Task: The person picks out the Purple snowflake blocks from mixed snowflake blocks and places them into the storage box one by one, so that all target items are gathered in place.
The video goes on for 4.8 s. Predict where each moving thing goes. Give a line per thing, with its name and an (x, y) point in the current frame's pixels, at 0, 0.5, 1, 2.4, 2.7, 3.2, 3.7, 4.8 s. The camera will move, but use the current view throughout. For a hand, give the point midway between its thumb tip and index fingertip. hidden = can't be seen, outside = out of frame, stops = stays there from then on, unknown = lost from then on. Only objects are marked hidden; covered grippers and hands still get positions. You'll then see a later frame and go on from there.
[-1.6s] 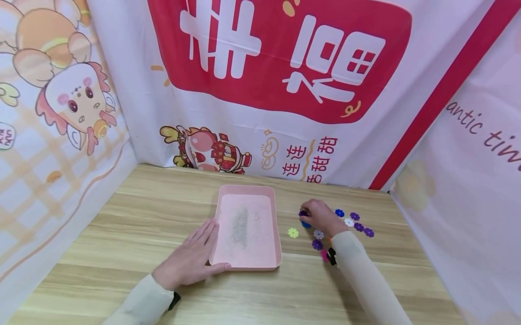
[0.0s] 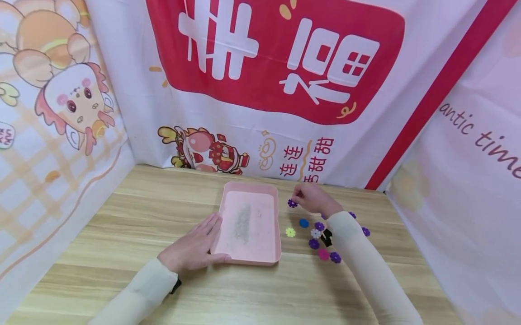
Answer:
purple snowflake block: (292, 203) (258, 210) (232, 231) (227, 248) stops
right hand: (288, 200) (254, 206) (230, 225) (253, 223) (271, 220) (303, 232) (310, 245) (309, 239)

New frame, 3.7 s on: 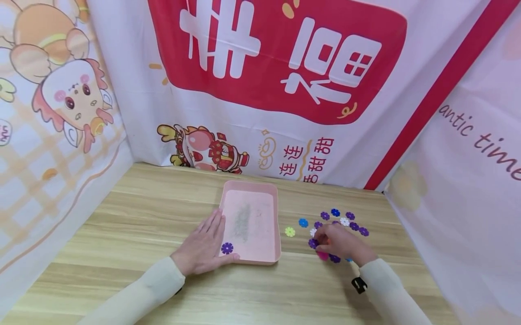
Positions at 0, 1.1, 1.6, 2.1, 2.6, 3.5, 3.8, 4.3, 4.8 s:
purple snowflake block: (313, 243) (313, 243) (301, 227) (274, 218) (239, 224) (231, 231) stops
right hand: (310, 245) (309, 239) (298, 223) (269, 214) (235, 219) (229, 225) (229, 226) (259, 215) (313, 231)

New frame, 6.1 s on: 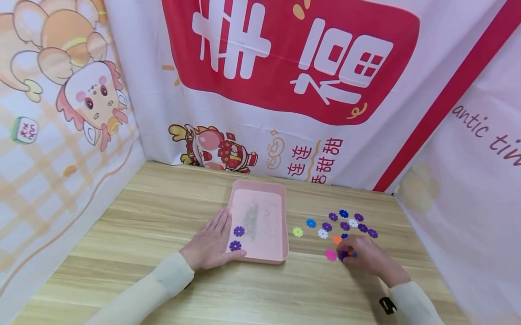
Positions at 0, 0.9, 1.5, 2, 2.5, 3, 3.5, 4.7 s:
purple snowflake block: (343, 256) (326, 236) (287, 217) (257, 211) (242, 216) stops
right hand: (336, 256) (320, 232) (283, 213) (253, 207) (238, 211) (236, 213) (239, 213) (308, 205)

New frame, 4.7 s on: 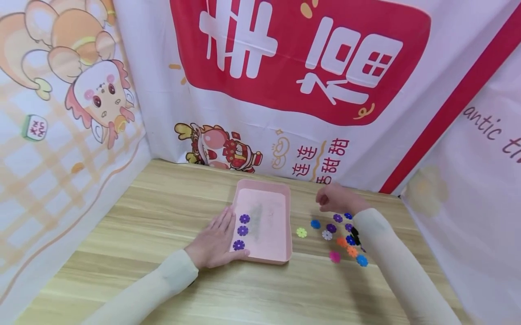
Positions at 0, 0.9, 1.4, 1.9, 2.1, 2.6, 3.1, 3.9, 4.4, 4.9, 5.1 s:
purple snowflake block: (331, 228) (331, 228) (331, 227) (330, 228) (332, 229) (333, 223) (325, 208) (269, 198) (253, 199) (248, 207) (247, 209)
right hand: (313, 206) (327, 230) (326, 230) (327, 229) (329, 228) (330, 222) (321, 207) (265, 196) (248, 196) (245, 202) (244, 203)

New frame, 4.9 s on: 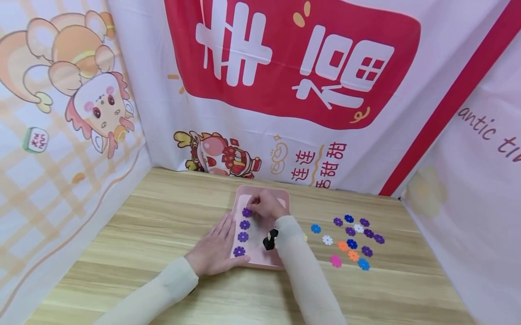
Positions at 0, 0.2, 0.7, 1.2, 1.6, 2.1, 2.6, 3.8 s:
right hand: (244, 207) (243, 208) (246, 207) (275, 194) (311, 199) (350, 226) (364, 245) (361, 249)

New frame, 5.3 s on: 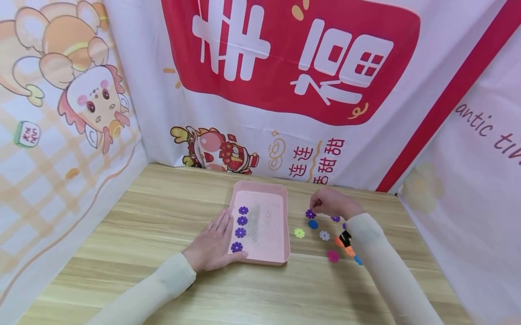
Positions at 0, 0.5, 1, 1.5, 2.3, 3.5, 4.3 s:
purple snowflake block: (310, 214) (285, 200) (256, 196) (249, 199) (246, 202) stops
right hand: (308, 211) (282, 198) (255, 195) (248, 198) (249, 199) (335, 209) (341, 228)

